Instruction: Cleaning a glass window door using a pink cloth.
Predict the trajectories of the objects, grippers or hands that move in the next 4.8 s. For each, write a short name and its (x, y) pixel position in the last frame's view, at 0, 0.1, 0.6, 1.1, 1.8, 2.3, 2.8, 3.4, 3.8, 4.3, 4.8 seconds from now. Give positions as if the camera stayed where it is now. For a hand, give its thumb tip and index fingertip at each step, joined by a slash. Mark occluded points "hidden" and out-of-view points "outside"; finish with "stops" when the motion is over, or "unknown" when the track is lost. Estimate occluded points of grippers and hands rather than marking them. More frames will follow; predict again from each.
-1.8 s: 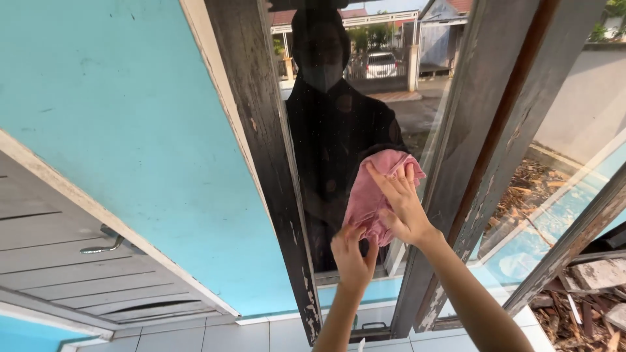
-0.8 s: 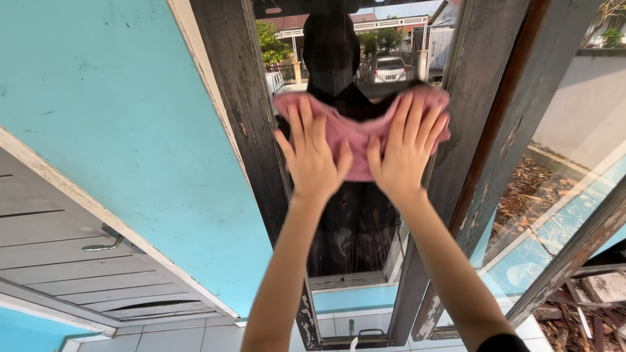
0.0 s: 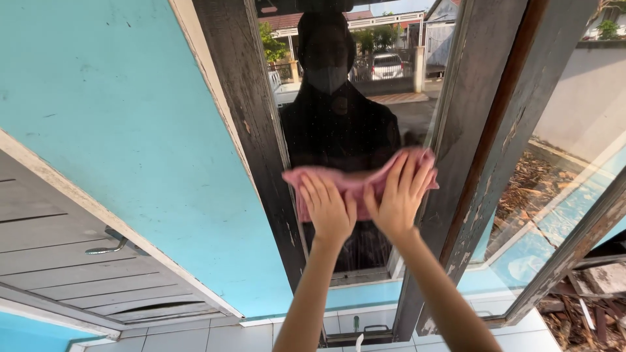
pink cloth: (360, 196) (363, 167) (359, 165) (364, 166) (341, 182) (346, 154) (364, 81) (373, 182) (369, 201) (349, 77) (334, 148)
left hand: (349, 193)/(323, 174) (354, 168)/(318, 145) (353, 157)/(333, 127) (354, 166)/(330, 137) (358, 203)/(316, 195) (348, 174)/(314, 153) (370, 88)/(361, 19) (386, 189)/(406, 158) (374, 215)/(393, 185) (342, 86)/(327, 39) (339, 170)/(307, 154)
right hand: (368, 184)/(403, 155) (370, 156)/(413, 123) (366, 162)/(406, 130) (368, 156)/(414, 118) (337, 204)/(302, 177) (336, 178)/(310, 140) (366, 113)/(411, 71) (368, 206)/(396, 184) (360, 220)/(392, 199) (338, 89)/(386, 15) (329, 177)/(293, 128)

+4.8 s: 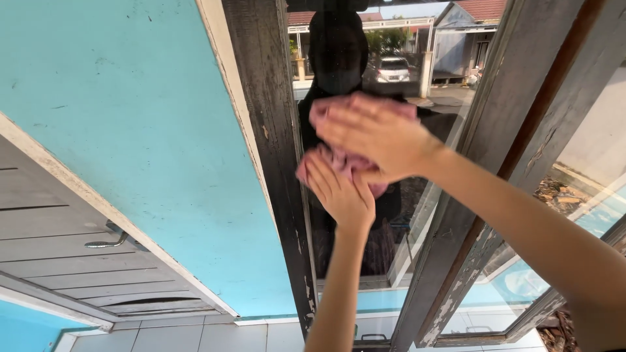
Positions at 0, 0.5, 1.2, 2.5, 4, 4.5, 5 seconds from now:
pink cloth: (354, 147) (353, 204) (398, 71) (396, 185) (346, 201) (371, 101) (383, 127)
left hand: (358, 171)/(324, 152) (367, 220)/(325, 218) (395, 80)/(401, 16) (403, 203)/(436, 171) (365, 220)/(328, 208) (368, 132)/(336, 89) (374, 142)/(356, 96)
right hand: (347, 178)/(312, 125) (358, 236)/(317, 202) (412, 87)/(435, 38) (395, 204)/(424, 181) (351, 215)/(320, 199) (378, 120)/(361, 70) (392, 140)/(420, 99)

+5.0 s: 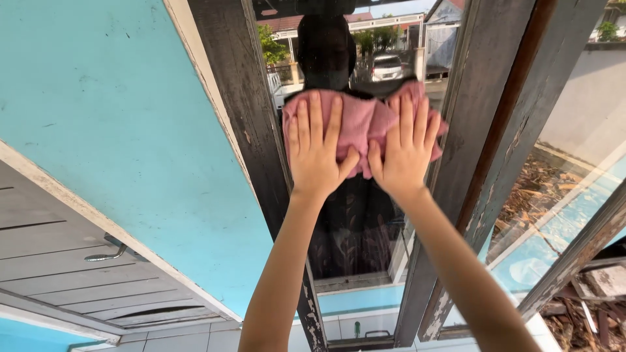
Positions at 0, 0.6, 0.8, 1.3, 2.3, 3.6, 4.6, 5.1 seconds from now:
pink cloth: (362, 129) (366, 161) (377, 78) (379, 152) (346, 81) (348, 88) (369, 213) (350, 87)
left hand: (354, 144)/(333, 101) (365, 171)/(352, 120) (379, 95)/(374, 22) (397, 171)/(410, 124) (347, 111)/(316, 70) (346, 99)/(318, 53) (372, 227)/(401, 202) (349, 110)/(339, 68)
right hand: (372, 141)/(395, 101) (372, 177)/(401, 141) (382, 95)/(418, 41) (378, 178)/(406, 152) (344, 86)/(357, 10) (361, 103)/(357, 57) (372, 227)/(395, 208) (351, 71)/(382, 12)

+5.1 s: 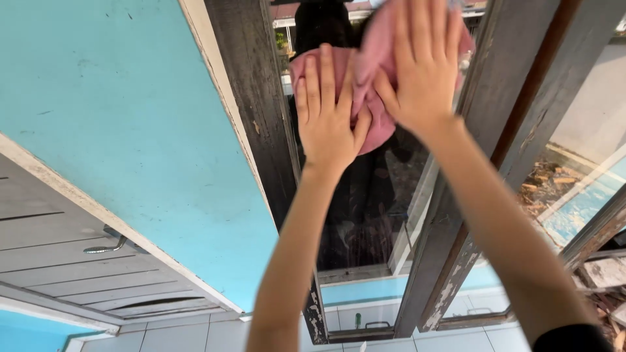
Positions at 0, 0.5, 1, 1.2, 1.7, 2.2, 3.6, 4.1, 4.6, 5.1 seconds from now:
pink cloth: (369, 80) (350, 171) (354, 183) (362, 119) (389, 85) (389, 199) (345, 200) (348, 165) (375, 76) (394, 149)
left hand: (366, 104)/(357, 59) (366, 195)/(339, 180) (367, 201)/(340, 183) (366, 145)/(350, 115) (396, 111)/(411, 59) (395, 211)/(422, 186) (365, 217)/(339, 203) (359, 181)/(333, 161) (381, 91)/(382, 39) (414, 170)/(440, 125)
right hand: (371, 62)/outside (341, 187)/(309, 157) (347, 182)/(318, 172) (360, 127)/(338, 100) (406, 89)/(436, 50) (394, 210)/(423, 186) (339, 216)/(306, 193) (344, 165)/(311, 151) (386, 78)/(414, 30) (404, 162)/(438, 138)

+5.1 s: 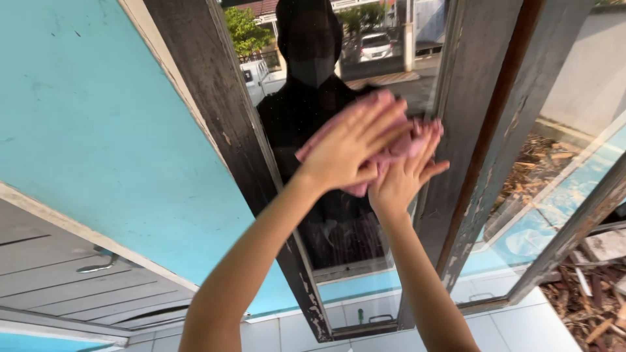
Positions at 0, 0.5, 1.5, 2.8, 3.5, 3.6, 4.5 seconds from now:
pink cloth: (370, 144) (360, 221) (325, 153) (349, 90) (360, 139) (354, 134) (354, 130)
left hand: (391, 163)/(411, 116) (365, 233)/(391, 206) (333, 179)/(296, 164) (366, 120)/(361, 57) (371, 159)/(393, 100) (369, 155)/(385, 92) (348, 137)/(330, 102)
right hand: (381, 156)/(413, 128) (365, 226)/(395, 210) (315, 172)/(280, 137) (363, 90)/(394, 39) (375, 181)/(411, 153) (372, 174)/(415, 147) (367, 138)/(420, 75)

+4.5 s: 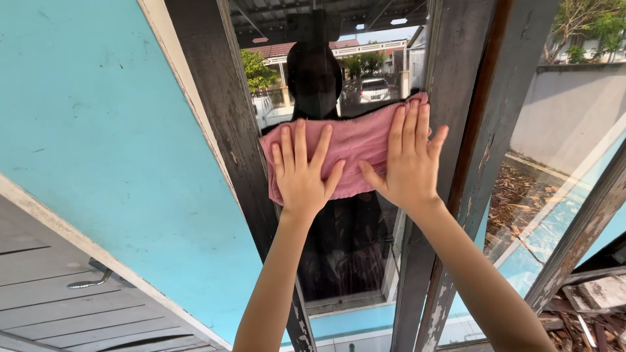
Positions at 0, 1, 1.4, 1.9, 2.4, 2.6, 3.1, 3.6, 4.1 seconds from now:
right hand: (359, 159)/(405, 109) (359, 144)/(395, 105) (358, 145)/(393, 106) (362, 148)/(391, 109) (363, 147)/(397, 106) (364, 148)/(399, 109) (365, 152)/(400, 112) (366, 158)/(399, 118) (364, 150)/(398, 112)

